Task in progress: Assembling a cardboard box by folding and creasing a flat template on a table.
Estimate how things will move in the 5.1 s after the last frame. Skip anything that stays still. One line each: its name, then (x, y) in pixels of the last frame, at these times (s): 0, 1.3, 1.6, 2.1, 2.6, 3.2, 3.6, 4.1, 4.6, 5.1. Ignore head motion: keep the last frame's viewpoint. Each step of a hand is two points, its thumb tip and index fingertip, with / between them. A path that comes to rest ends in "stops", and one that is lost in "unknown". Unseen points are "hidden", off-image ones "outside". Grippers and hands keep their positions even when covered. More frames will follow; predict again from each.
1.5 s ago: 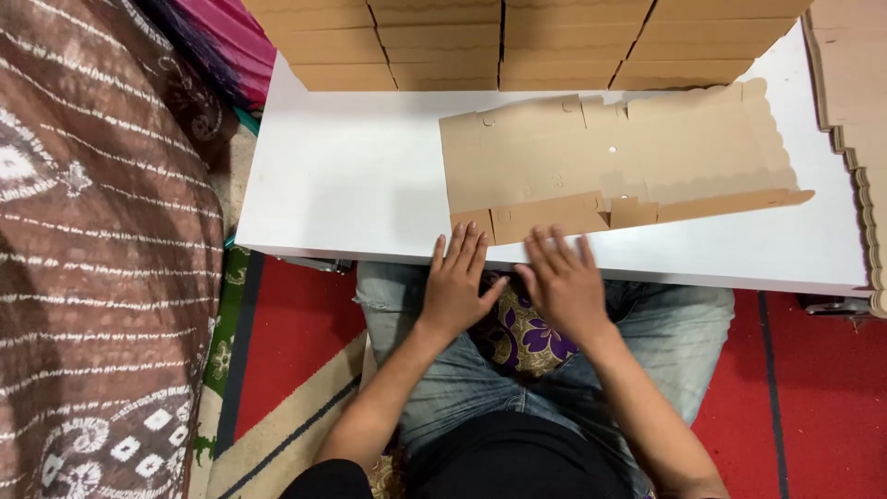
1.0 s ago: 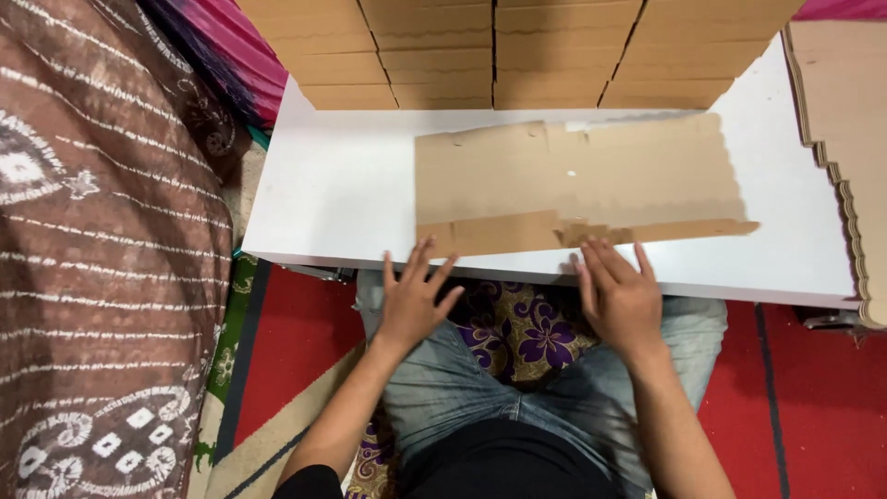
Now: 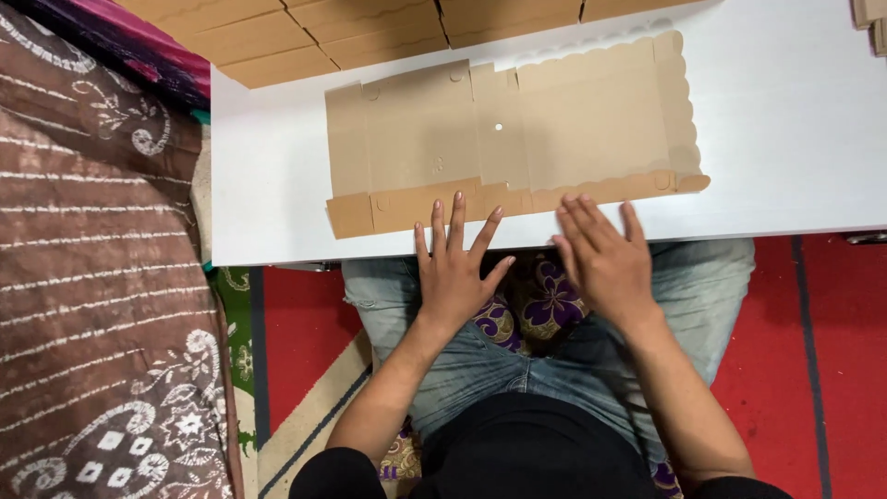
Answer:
flat brown cardboard box template: (506, 139) (400, 166) (411, 167) (436, 161) (476, 148) (459, 144) (471, 150) (483, 143) (480, 145) (474, 145)
left hand: (512, 260)/(502, 209) (526, 275)/(508, 225) (521, 267)/(515, 218) (555, 267)/(549, 211) (465, 255)/(447, 221) (467, 254)/(445, 220) (490, 260)/(458, 212) (500, 259)/(480, 210) (492, 259)/(475, 214) (516, 263)/(502, 207)
right hand: (554, 236)/(556, 211) (551, 249)/(549, 221) (523, 247)/(522, 220) (558, 235)/(559, 214) (605, 209)/(617, 189) (521, 221)/(535, 196) (569, 219)/(580, 196) (595, 204)/(603, 179) (565, 210)/(568, 186) (526, 228)/(522, 208)

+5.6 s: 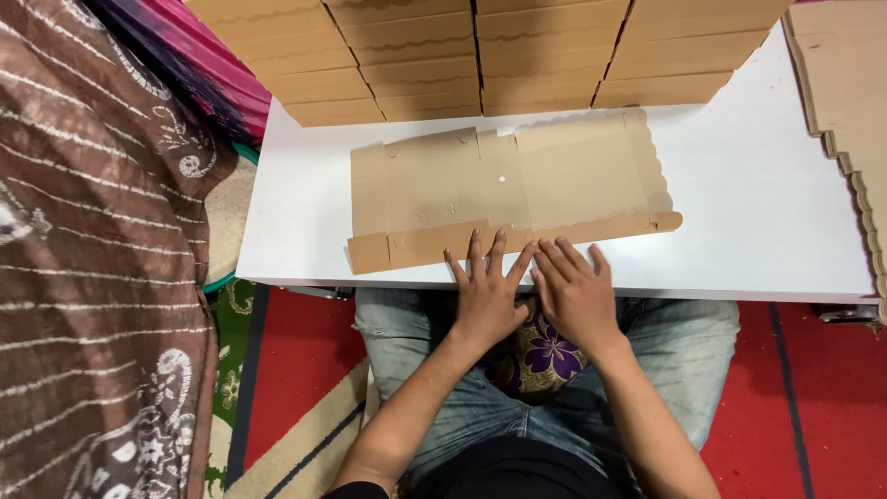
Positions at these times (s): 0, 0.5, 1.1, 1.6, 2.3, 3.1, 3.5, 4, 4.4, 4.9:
flat brown cardboard box template: (506, 189) (506, 190) (496, 197) (479, 200) (466, 200) (478, 194) stops
left hand: (527, 305)/(534, 243) (535, 298)/(537, 242) (525, 298)/(523, 253) (503, 296)/(504, 258) (505, 293)/(487, 258) (599, 309)/(596, 245) (597, 307)/(596, 246) (597, 307)/(596, 246) (599, 308)/(604, 248) (594, 302)/(606, 250)
right hand: (533, 272)/(532, 253) (565, 265)/(567, 248) (591, 262)/(592, 245) (557, 266)/(555, 249) (589, 266)/(598, 241) (614, 251)/(616, 248) (614, 248)/(615, 242) (618, 244)/(616, 240) (609, 244)/(614, 240) (610, 256)/(618, 249)

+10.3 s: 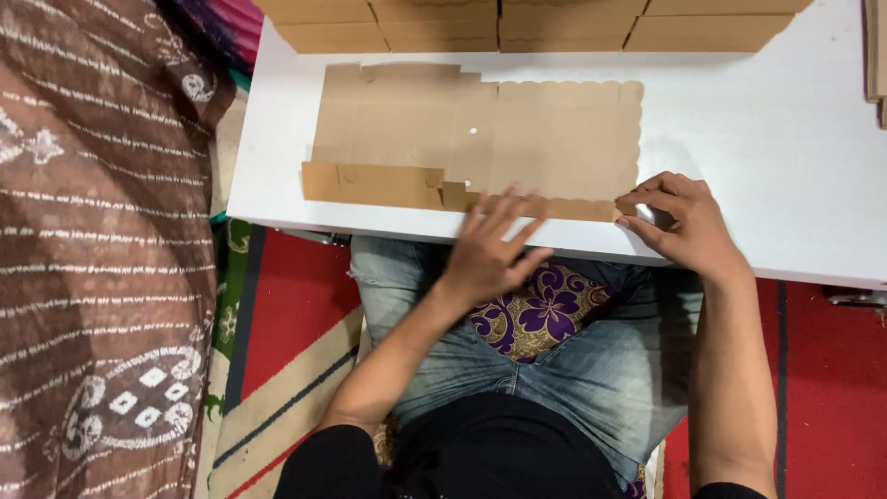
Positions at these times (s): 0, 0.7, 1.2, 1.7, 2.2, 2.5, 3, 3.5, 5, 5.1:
flat brown cardboard box template: (473, 141) (470, 140) (499, 147) (500, 147) (498, 146) (497, 146) (496, 146) (499, 147) (578, 152) (578, 151)
left hand: (551, 251)/(552, 209) (416, 207)/(397, 170) (453, 223)/(429, 192) (536, 234)/(539, 209) (524, 222)/(534, 208) (525, 220)/(535, 208) (522, 220)/(532, 209) (522, 223)/(534, 209) (500, 226)/(508, 204) (499, 226)/(509, 203)
right hand: (620, 219)/(619, 202) (618, 220)/(619, 206) (610, 213)/(616, 203) (560, 225)/(561, 221) (596, 217)/(598, 212) (592, 216)/(594, 205) (588, 215)/(593, 214) (626, 209)/(625, 197) (584, 228)/(591, 226) (569, 232)/(570, 228)

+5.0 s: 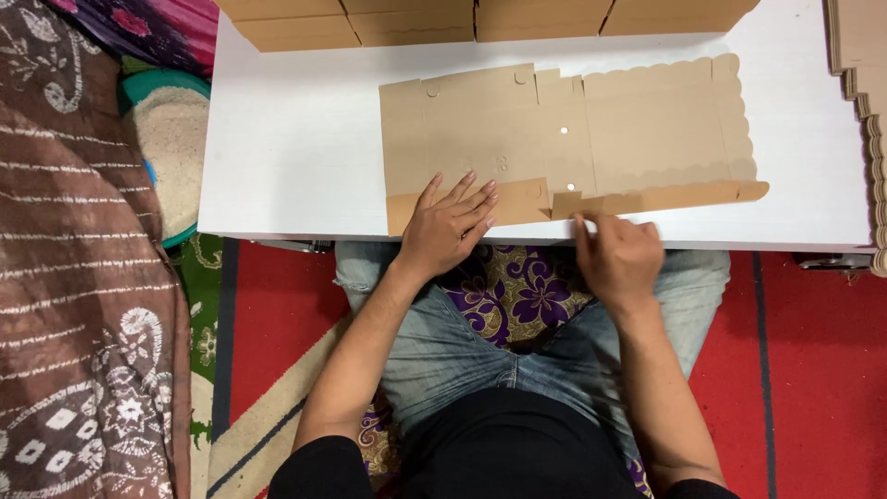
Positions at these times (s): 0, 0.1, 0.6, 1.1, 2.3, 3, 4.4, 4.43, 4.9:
flat brown cardboard box template: (567, 141) (567, 141) (567, 142) (569, 145) (658, 126) stops
right hand: (578, 217)/(585, 215) (563, 222)/(564, 219) (563, 227)/(567, 220) (570, 224)/(574, 216) (557, 235)/(557, 218) (538, 245)/(540, 228) (502, 254)/(504, 226) (498, 256)/(500, 228) (492, 256)/(496, 227)

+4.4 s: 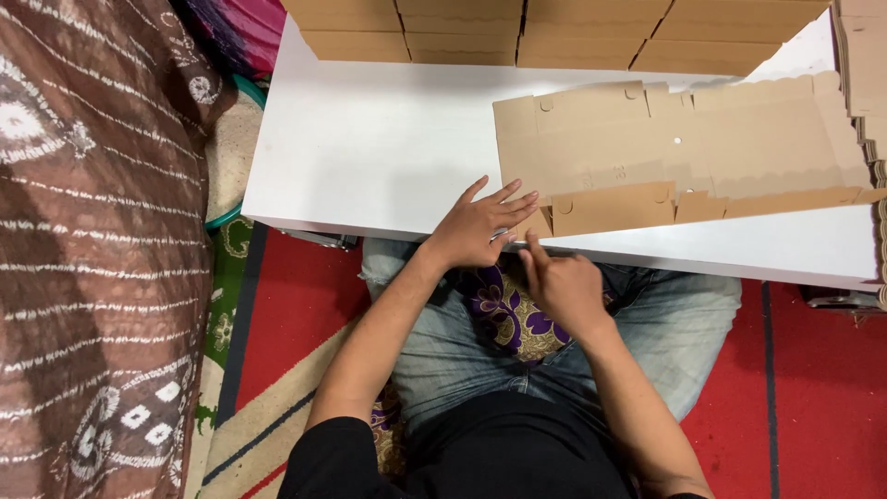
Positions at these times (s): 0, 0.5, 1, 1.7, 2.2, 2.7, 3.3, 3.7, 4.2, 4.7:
left hand: (513, 239)/(536, 209) (505, 230)/(536, 210) (504, 224)/(536, 209) (500, 224)/(537, 208) (502, 222)/(537, 208) (502, 221)/(536, 208) (502, 219)/(537, 206) (506, 219)/(542, 205) (502, 159)/(503, 126) (532, 154)/(520, 78)
right hand: (524, 259)/(527, 234) (518, 258)/(523, 233) (525, 256)/(530, 232) (503, 264)/(505, 239) (523, 258)/(527, 233) (516, 264)/(516, 239) (548, 261)/(546, 234) (581, 259)/(580, 237) (611, 231)/(613, 209) (611, 209)/(613, 197)

